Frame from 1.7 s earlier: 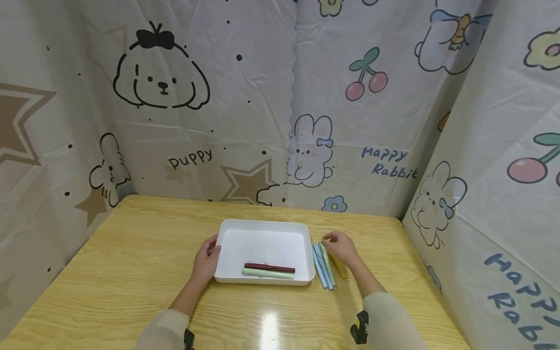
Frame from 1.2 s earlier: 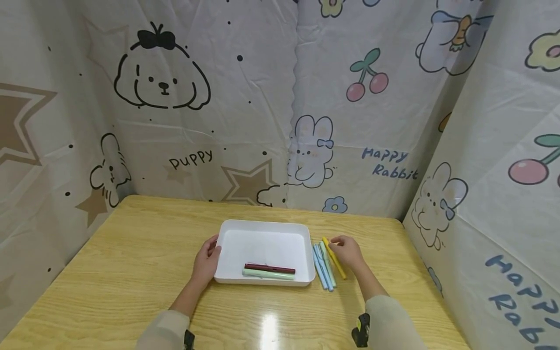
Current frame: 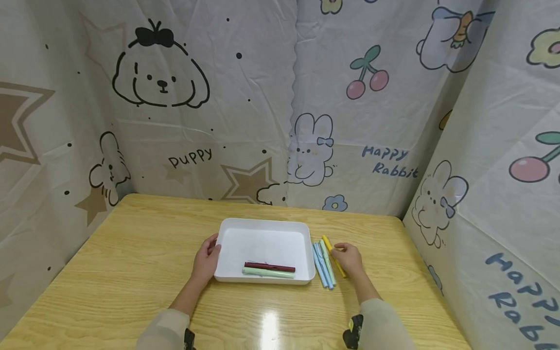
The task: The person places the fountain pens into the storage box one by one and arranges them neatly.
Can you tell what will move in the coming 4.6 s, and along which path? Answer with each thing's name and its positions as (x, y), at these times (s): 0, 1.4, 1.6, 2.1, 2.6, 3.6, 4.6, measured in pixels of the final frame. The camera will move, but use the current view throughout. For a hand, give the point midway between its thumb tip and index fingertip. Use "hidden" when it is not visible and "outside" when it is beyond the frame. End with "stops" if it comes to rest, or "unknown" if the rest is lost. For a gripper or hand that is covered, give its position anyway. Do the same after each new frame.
yellow fountain pen: (334, 256) (335, 254) (336, 253) (338, 249) (334, 244) (319, 242) (306, 244)
right hand: (332, 247) (332, 249) (333, 249) (334, 246) (330, 241) (315, 240) (302, 242)

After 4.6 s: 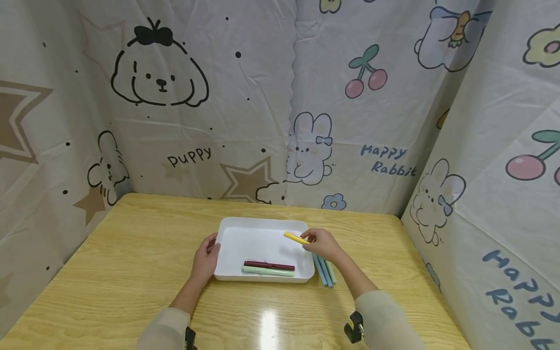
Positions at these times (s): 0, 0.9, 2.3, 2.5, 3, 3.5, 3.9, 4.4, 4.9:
yellow fountain pen: (305, 242) (295, 243) (280, 250) (280, 251) (276, 254) (273, 256) stops
right hand: (301, 241) (290, 243) (276, 249) (275, 250) (271, 253) (267, 255) stops

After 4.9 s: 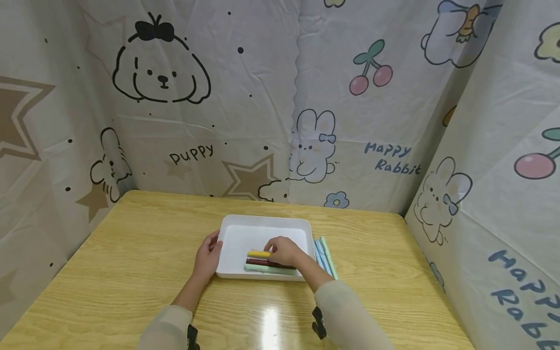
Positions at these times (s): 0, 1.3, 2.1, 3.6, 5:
right hand: (266, 253) (266, 254) (265, 254) (288, 233) (318, 233)

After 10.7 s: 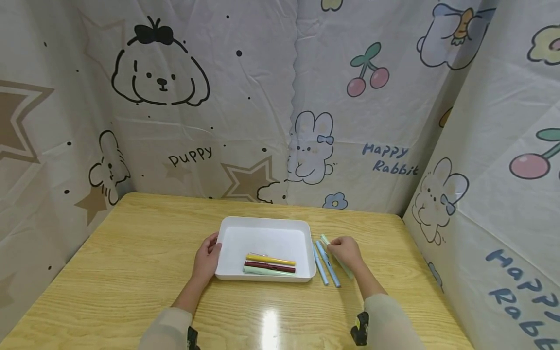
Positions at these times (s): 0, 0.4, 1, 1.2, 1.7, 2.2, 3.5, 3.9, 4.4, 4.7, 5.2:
light green fountain pen: (337, 257) (333, 251) (324, 246) (319, 245) (309, 244) (304, 244) (290, 244) (286, 244) (282, 246) (280, 248) (277, 249)
right hand: (328, 245) (323, 241) (313, 238) (310, 238) (299, 238) (294, 239) (280, 240) (277, 241) (273, 243) (269, 245) (266, 246)

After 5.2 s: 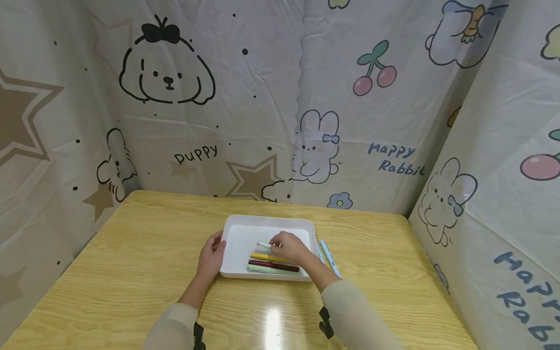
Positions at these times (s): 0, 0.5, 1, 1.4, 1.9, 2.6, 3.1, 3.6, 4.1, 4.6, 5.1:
right hand: (270, 245) (269, 246) (268, 245) (267, 246) (266, 246) (265, 247) (265, 246) (266, 240) (273, 237) (283, 235) (292, 233)

